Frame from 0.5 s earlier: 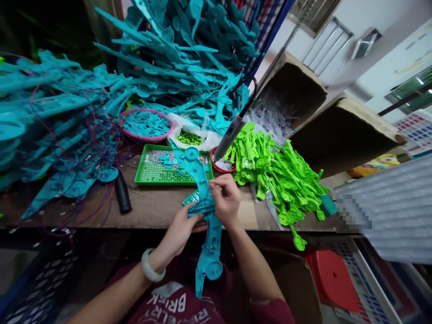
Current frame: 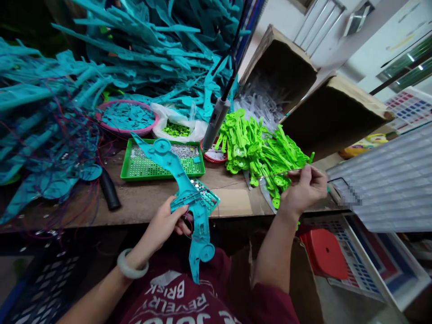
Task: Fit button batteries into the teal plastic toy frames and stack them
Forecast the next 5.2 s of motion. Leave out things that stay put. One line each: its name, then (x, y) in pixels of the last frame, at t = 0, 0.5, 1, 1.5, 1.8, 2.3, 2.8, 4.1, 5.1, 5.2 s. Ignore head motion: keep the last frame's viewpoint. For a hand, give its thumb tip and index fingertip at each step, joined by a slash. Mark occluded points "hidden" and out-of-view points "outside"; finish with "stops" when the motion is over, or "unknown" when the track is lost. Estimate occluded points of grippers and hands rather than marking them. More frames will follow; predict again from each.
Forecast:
teal plastic toy frame with wires: (189, 198) (186, 213) (184, 204) (172, 187) (176, 184) (175, 185) (177, 185) (168, 181) (172, 183) (170, 180)
left hand: (191, 204)/(187, 204) (191, 228)/(187, 215) (196, 223)/(200, 225) (193, 218)/(192, 207) (172, 193)/(192, 200) (176, 195)/(196, 199) (177, 196)/(198, 203) (163, 187)/(187, 192) (173, 194)/(189, 202) (173, 193)/(185, 202)
right hand: (316, 166)/(315, 172) (264, 212)/(260, 213) (216, 205)/(215, 203) (215, 195)/(214, 198) (202, 219)/(201, 219) (196, 220)/(190, 220) (198, 218)/(194, 216) (186, 215)/(181, 213) (182, 205)/(176, 200) (181, 203)/(175, 198)

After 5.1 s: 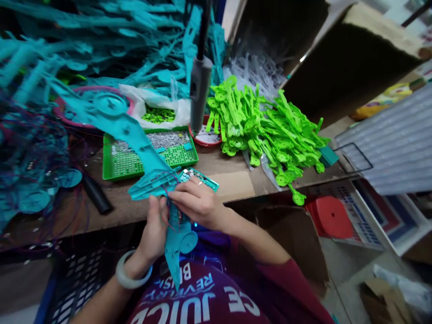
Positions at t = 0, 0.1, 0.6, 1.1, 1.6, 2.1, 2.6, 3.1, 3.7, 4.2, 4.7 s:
teal plastic toy frame with wires: (157, 178) (150, 175) (158, 184) (201, 178) (285, 152) (291, 86) (275, 96) stops
small teal button battery tray: (199, 183) (199, 183) (199, 183) (197, 189) (194, 195) (197, 194) (198, 193) (200, 194) (198, 197) (198, 195) (201, 195)
left hand: (159, 191)/(183, 196) (158, 191)/(178, 196) (167, 204)/(175, 218) (225, 212)/(228, 201) (231, 214)/(234, 195) (209, 209)/(215, 202) (217, 207)/(220, 195) (206, 212)/(212, 202) (204, 210)/(207, 203) (202, 207)/(201, 196) (204, 208)/(201, 185)
right hand: (173, 201)/(167, 196) (171, 199)/(165, 194) (175, 213)/(173, 208) (223, 226)/(240, 192) (284, 183)/(290, 169) (302, 101)/(306, 97) (224, 157)/(220, 157) (210, 157)/(207, 154) (210, 155)/(207, 156) (205, 179)/(202, 180) (214, 175)/(211, 177)

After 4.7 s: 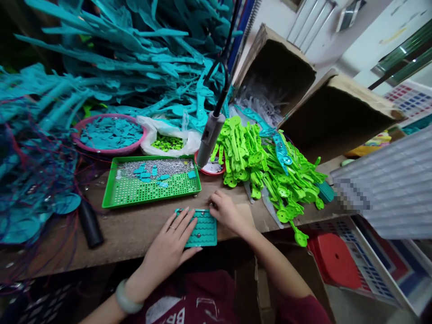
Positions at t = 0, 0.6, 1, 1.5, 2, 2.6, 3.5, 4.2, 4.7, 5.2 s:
small teal button battery tray: (196, 228) (196, 225) (195, 223) (195, 222) (193, 223) stops
left hand: (199, 245)/(199, 219) (198, 242)/(195, 216) (196, 238)/(190, 211) (195, 237)/(192, 210) (185, 235)/(176, 209) (167, 226)/(157, 204) (179, 231)/(182, 213) (176, 226)/(177, 210) (179, 226)/(180, 214) (181, 238)/(187, 229)
right hand: (212, 207)/(209, 209) (200, 203)/(194, 196) (206, 198)/(206, 200) (207, 210)/(205, 208) (231, 227)/(223, 219) (184, 237)/(185, 210) (186, 185)/(181, 186) (192, 166)/(186, 167) (184, 171)/(179, 173) (187, 204)/(183, 208)

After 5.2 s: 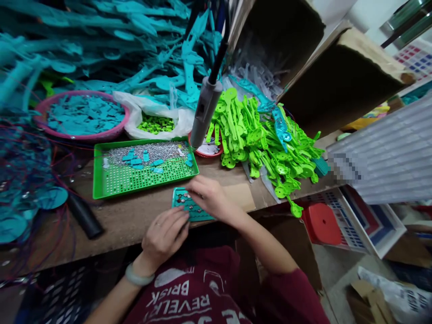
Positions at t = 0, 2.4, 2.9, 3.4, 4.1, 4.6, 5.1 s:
right hand: (187, 188)/(184, 191) outside outside outside outside outside outside

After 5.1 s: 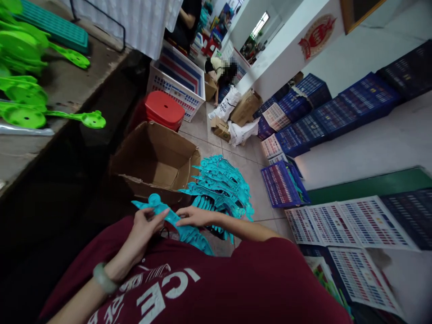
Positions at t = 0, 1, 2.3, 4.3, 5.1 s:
teal plastic toy frame with wires: (175, 222) (154, 225) (129, 201) hidden hidden
right hand: (172, 228)/(175, 225) (205, 204)/(204, 206) (144, 203)/(142, 204) unknown

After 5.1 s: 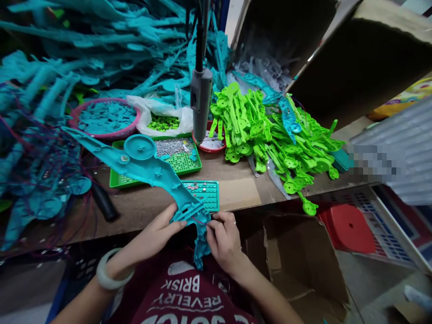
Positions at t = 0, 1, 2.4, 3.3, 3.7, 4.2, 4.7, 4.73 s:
teal plastic toy frame with wires: (186, 202) (191, 200) (196, 197) (205, 198) (207, 196) (198, 201) (161, 181) (162, 181)
left hand: (189, 218)/(194, 201) (196, 213)/(198, 203) (198, 208)/(189, 199) (203, 209)/(196, 199) (206, 205)/(201, 195) (203, 212)/(194, 199) (173, 191)/(168, 187) (173, 190)/(168, 187)
right hand: (210, 227)/(205, 225) (211, 223)/(209, 223) (208, 218)/(206, 219) (223, 185)/(224, 190) (227, 187)/(227, 189) (253, 198)/(246, 193) (243, 198)/(206, 196) (244, 195)/(205, 195)

